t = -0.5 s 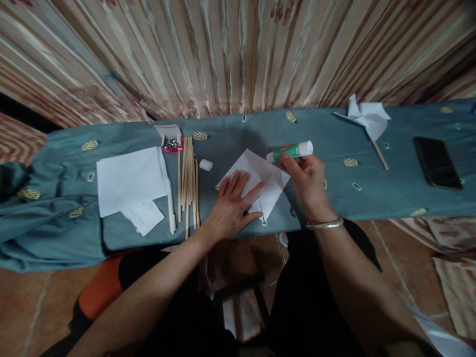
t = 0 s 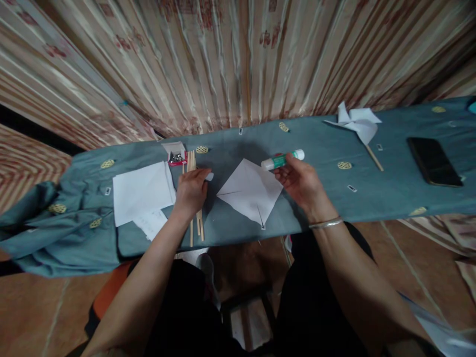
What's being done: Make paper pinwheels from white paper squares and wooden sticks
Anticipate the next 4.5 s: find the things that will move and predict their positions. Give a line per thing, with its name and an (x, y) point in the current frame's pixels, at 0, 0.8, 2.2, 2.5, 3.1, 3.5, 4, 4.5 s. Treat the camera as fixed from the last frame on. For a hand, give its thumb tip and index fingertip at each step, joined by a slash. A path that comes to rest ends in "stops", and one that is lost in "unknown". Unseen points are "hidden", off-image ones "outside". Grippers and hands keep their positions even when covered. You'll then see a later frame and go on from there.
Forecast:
green and white glue stick: (283, 160) (272, 167) (266, 177) (271, 169) (259, 182) (257, 184) (249, 186) (217, 169)
white glue stick cap: (209, 177) (229, 181) (258, 222) (256, 216) (237, 196) (238, 195) (233, 195) (223, 188)
left hand: (204, 182)/(211, 171) (232, 188)/(232, 178) (261, 229)/(266, 220) (259, 224)/(263, 212) (243, 202)/(240, 190) (243, 203)/(240, 190) (238, 201)/(237, 189) (214, 179)/(213, 177)
right hand: (287, 151)/(278, 160) (273, 161)/(274, 167) (260, 175)/(267, 181) (269, 161)/(270, 170) (259, 180)/(260, 177) (256, 181)/(257, 179) (246, 187)/(250, 186) (260, 185)/(260, 179)

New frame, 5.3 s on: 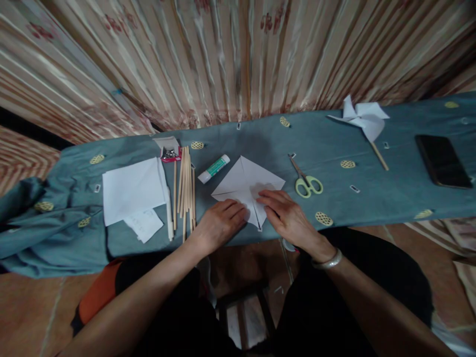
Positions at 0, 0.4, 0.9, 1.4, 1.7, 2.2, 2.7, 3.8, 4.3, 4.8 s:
white paper square for a pinwheel: (249, 189) (246, 193) (244, 188) (241, 186) (241, 186) (241, 187) (241, 187) (247, 198) (245, 201) (242, 200)
left hand: (246, 220)/(248, 214) (246, 219)/(250, 218) (247, 224)/(254, 215) (245, 219)/(252, 213) (245, 218)/(252, 213) (245, 217)/(252, 212) (244, 221)/(251, 214) (225, 208)/(236, 204) (228, 211)/(240, 204) (230, 212)/(240, 205)
right hand: (268, 208)/(253, 202) (262, 214)/(255, 204) (258, 210)/(256, 212) (261, 210)/(255, 208) (265, 211)/(251, 202) (261, 212)/(244, 200) (258, 211)/(241, 202) (283, 207)/(271, 200) (263, 213)/(248, 198) (254, 208)/(241, 198)

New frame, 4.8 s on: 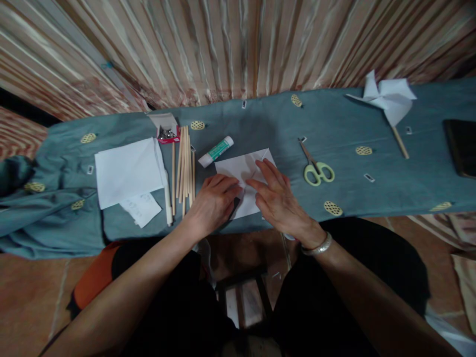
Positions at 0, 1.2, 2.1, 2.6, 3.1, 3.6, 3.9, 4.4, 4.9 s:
white paper square for a pinwheel: (248, 183) (253, 185) (255, 188) (255, 188) (255, 188) (255, 188) (254, 188) (254, 186) (259, 187)
left hand: (231, 198)/(243, 191) (246, 213)/(246, 214) (253, 222)/(260, 215) (252, 220)/(260, 214) stops
right hand: (258, 195)/(244, 183) (288, 206)/(273, 197) (263, 199)/(265, 203) (263, 199)/(264, 201) (262, 198)/(264, 202) (263, 199)/(259, 197) (264, 199)/(252, 193) (269, 208)/(250, 195) (284, 187)/(270, 172)

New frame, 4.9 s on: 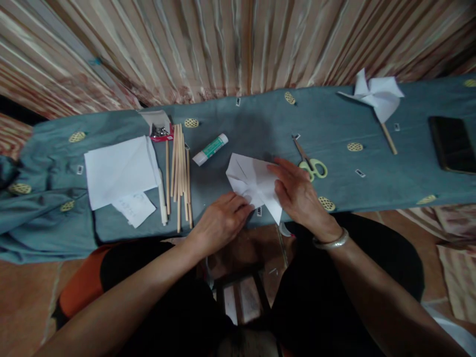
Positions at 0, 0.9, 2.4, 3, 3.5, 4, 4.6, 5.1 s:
right hand: (279, 184)/(265, 169) (289, 192)/(273, 187) (263, 198)/(262, 201) (264, 200)/(264, 198) (264, 200)/(256, 193) (264, 202)/(251, 196) (265, 206)/(248, 194) (267, 208)/(249, 193)

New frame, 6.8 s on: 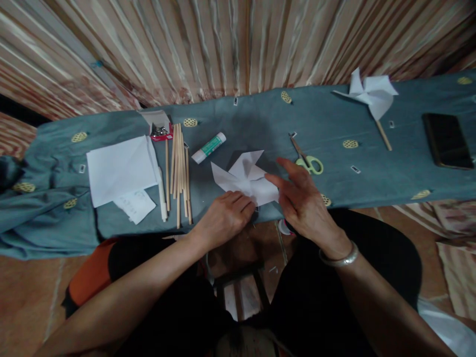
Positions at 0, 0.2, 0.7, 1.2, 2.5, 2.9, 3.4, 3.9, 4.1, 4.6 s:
right hand: (283, 193)/(263, 179) (279, 194)/(257, 180) (277, 184)/(263, 183) (263, 190)/(258, 190) (258, 189)/(250, 186) (259, 192)/(248, 192) (259, 193)/(249, 193) (258, 195)/(245, 192) stops

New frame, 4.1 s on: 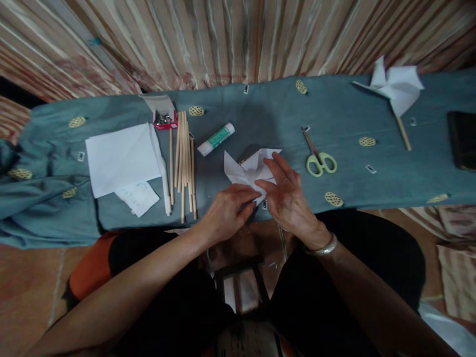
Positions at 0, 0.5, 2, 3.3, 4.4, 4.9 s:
white paper square for a pinwheel: (253, 180) (252, 179) (252, 176) (252, 178) (251, 181) (250, 190)
left hand: (254, 203)/(264, 198) (254, 203)/(261, 195) (254, 201)/(258, 197) (254, 201)/(259, 196) (224, 182)/(216, 160) (249, 192)/(247, 184)
right hand: (266, 190)/(254, 187) (268, 190)/(253, 186) (269, 187)/(253, 180) (271, 197)/(254, 183) (269, 193)/(258, 190) (267, 203)/(255, 200)

